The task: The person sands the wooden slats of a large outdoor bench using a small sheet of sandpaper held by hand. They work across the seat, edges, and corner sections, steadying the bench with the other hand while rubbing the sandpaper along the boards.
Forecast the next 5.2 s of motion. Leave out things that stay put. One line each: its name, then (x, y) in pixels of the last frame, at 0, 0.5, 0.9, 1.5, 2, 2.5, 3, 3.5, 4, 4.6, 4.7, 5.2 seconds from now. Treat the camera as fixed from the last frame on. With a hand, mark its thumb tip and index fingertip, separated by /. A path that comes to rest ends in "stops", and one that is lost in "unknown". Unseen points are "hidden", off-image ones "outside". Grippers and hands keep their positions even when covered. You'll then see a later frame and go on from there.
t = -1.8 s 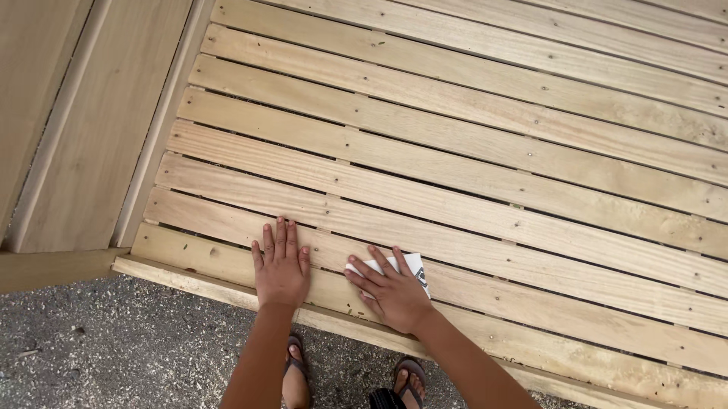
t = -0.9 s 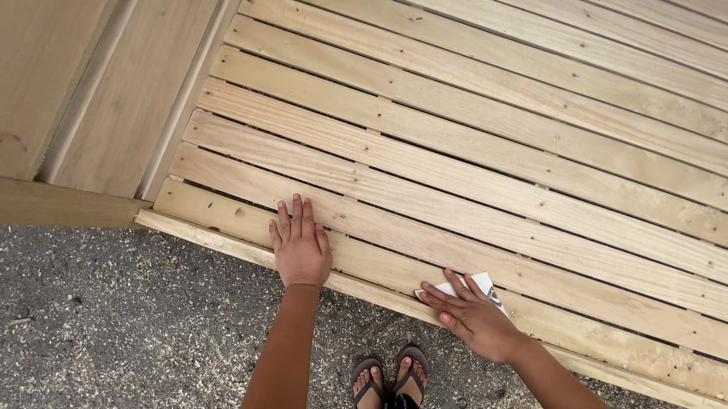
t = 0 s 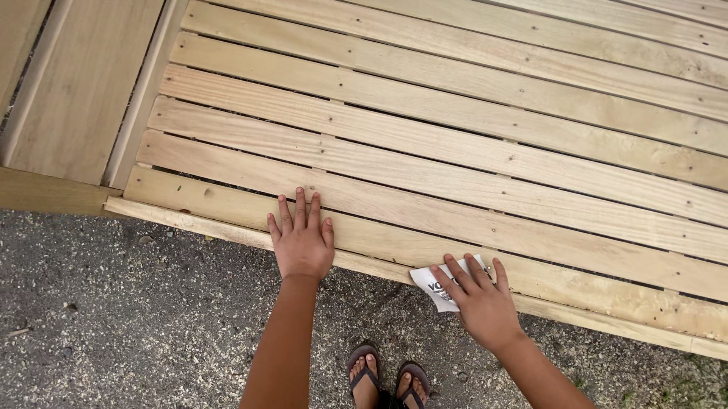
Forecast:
small white sandpaper sheet: (450, 282) (400, 274) (444, 288) (378, 265) (386, 267) (495, 299) (481, 294) (369, 263) (352, 256) (353, 235) (360, 236) (361, 233)
left hand: (328, 218)/(316, 190) (329, 223)/(323, 191) (332, 225)/(329, 196) (348, 246)/(343, 245) (314, 224)/(306, 196) (319, 230)/(311, 199) (317, 229)/(310, 195) (313, 228)/(304, 195) (310, 223)/(307, 189) (311, 211)/(315, 178) (311, 209)/(314, 174) (316, 194)/(318, 167)
right hand: (457, 309)/(429, 266) (384, 292)/(372, 251) (414, 285)/(430, 253) (372, 287)/(354, 238) (373, 271)/(375, 228) (470, 296)/(498, 258) (462, 302)/(487, 259) (357, 270)/(351, 225) (338, 259)/(343, 222) (337, 235)/(346, 204) (346, 238)/(348, 207) (350, 233)/(353, 202)

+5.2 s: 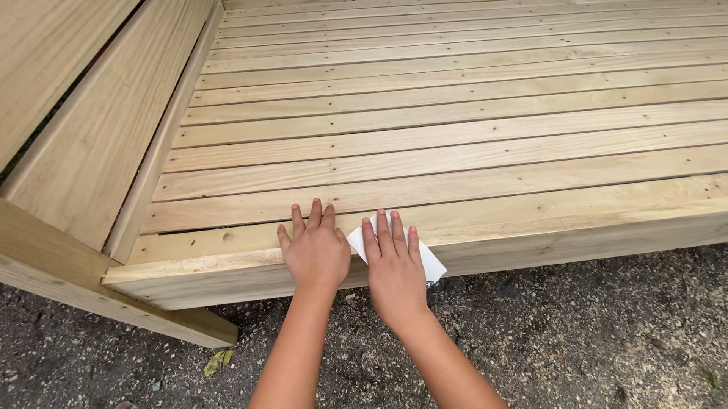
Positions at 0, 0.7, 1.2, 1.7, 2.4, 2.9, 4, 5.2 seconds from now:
small white sandpaper sheet: (395, 249) (476, 227) (411, 236) (395, 240) (428, 233) (399, 236) (403, 234) (339, 246)
left hand: (335, 231)/(328, 207) (334, 217)/(324, 195) (332, 217)/(318, 195) (333, 216)/(319, 192) (334, 214)/(320, 194) (333, 214)/(320, 194) (316, 217)/(303, 193) (285, 227)/(284, 230)
right hand: (383, 257)/(377, 215) (468, 233)/(461, 195) (399, 241)/(396, 210) (379, 244)/(381, 209) (423, 242)/(418, 207) (384, 245)/(379, 212) (389, 241)/(381, 209) (315, 252)/(307, 217)

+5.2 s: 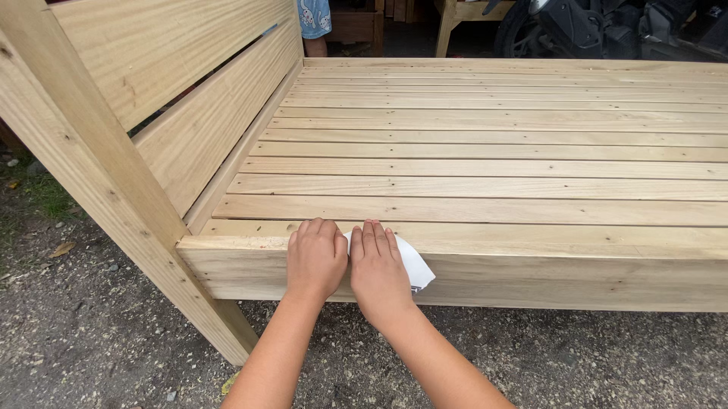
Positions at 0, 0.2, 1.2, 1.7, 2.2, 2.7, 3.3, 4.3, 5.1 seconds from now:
small white sandpaper sheet: (389, 259) (451, 268) (252, 264) (259, 259) (288, 266) (336, 267) (325, 266) (340, 264) (259, 260)
left hand: (339, 233)/(336, 238) (340, 239)/(339, 244) (168, 201)/(135, 160) (206, 269)/(187, 223) (196, 273)/(179, 228) (198, 283)/(181, 235) (198, 286)/(184, 237) (208, 271)/(192, 223) (220, 252)/(198, 213)
right hand: (364, 263)/(361, 226) (457, 288)/(417, 243) (257, 278)/(216, 250) (267, 277)/(223, 249) (288, 283)/(244, 258) (346, 284)/(297, 261) (330, 284)/(283, 258) (349, 286)/(299, 261) (246, 282)/(231, 253)

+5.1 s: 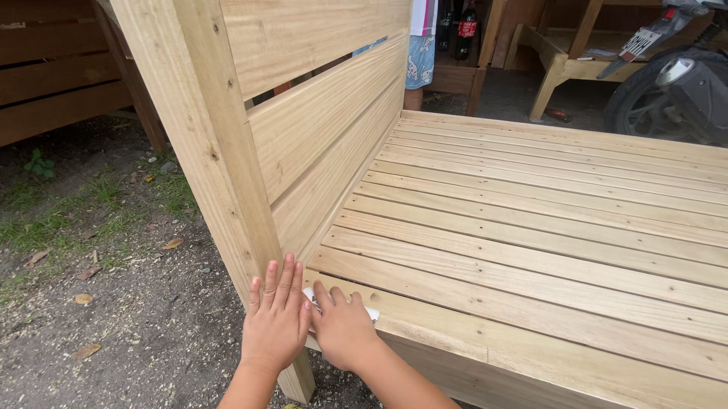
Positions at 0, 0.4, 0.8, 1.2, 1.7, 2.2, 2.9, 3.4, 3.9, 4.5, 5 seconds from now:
small white sandpaper sheet: (336, 311) (451, 346) (340, 308) (413, 336) (433, 345) (339, 310) (334, 307) (409, 331) (564, 381) (459, 345) (426, 354)
left hand: (308, 302)/(297, 262) (304, 312)/(294, 271) (304, 302)/(294, 263) (303, 307)/(295, 268) (307, 310)/(300, 271) (307, 312)/(300, 272) (308, 309)/(299, 272) (322, 307)/(313, 269) (363, 309)/(358, 274) (351, 288)/(353, 272) (365, 303)/(365, 300)
right hand: (321, 331)/(313, 298) (458, 362)/(425, 322) (310, 321)/(301, 288) (401, 354)/(389, 310) (437, 364)/(406, 326) (311, 324)/(302, 296) (316, 329)/(303, 295) (393, 349)/(365, 312) (548, 395)/(491, 365) (455, 364)/(413, 331) (402, 370)/(380, 325)

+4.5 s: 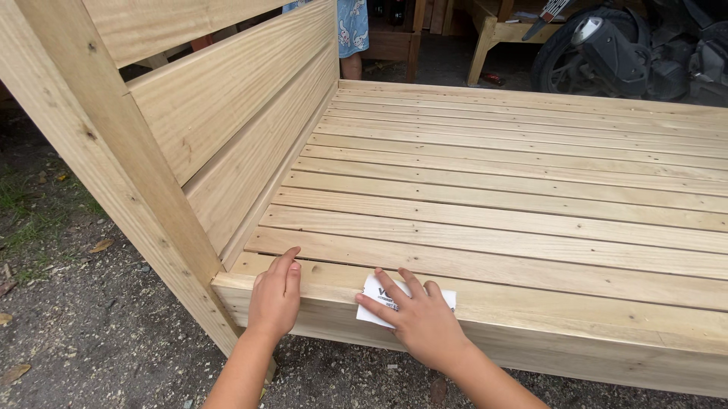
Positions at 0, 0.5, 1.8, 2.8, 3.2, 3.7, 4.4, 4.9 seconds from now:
small white sandpaper sheet: (403, 303) (373, 316) (380, 334) (469, 348) (406, 345) (413, 302) (353, 300) (440, 293)
left hand: (294, 265)/(297, 249) (310, 277)/(311, 275) (292, 302)/(283, 275) (290, 303)/(272, 278) (321, 306)/(282, 292) (301, 284)/(281, 262) (307, 308)/(291, 277) (261, 304)/(210, 317)
right hand: (401, 321)/(359, 297) (352, 335)/(326, 296) (365, 341)/(385, 294) (466, 363)/(465, 307) (405, 368)/(390, 309) (387, 317)/(374, 290) (333, 325)/(318, 322) (436, 332)/(401, 319)

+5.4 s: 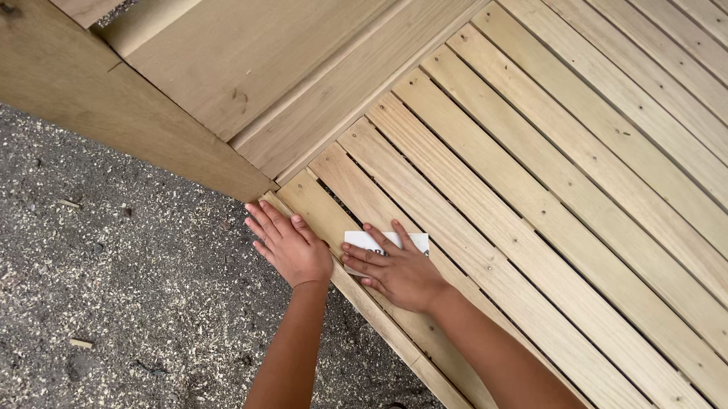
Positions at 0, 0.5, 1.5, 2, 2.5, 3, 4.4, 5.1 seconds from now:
small white sandpaper sheet: (384, 252) (347, 217) (415, 283) (362, 224) (376, 224) (444, 298) (423, 284) (378, 225)
left hand: (294, 213)/(261, 200) (302, 214)/(267, 200) (329, 208)/(296, 183) (324, 208)/(294, 184) (329, 209)/(299, 184) (331, 208)/(300, 184) (326, 209)/(298, 187) (317, 211)/(289, 190)
right hand: (356, 283)/(337, 257) (320, 247)/(302, 224) (385, 313)/(365, 282) (329, 249)/(318, 218) (344, 250)/(332, 220) (416, 328)/(398, 296) (381, 297)/(371, 262) (355, 253)/(349, 222)

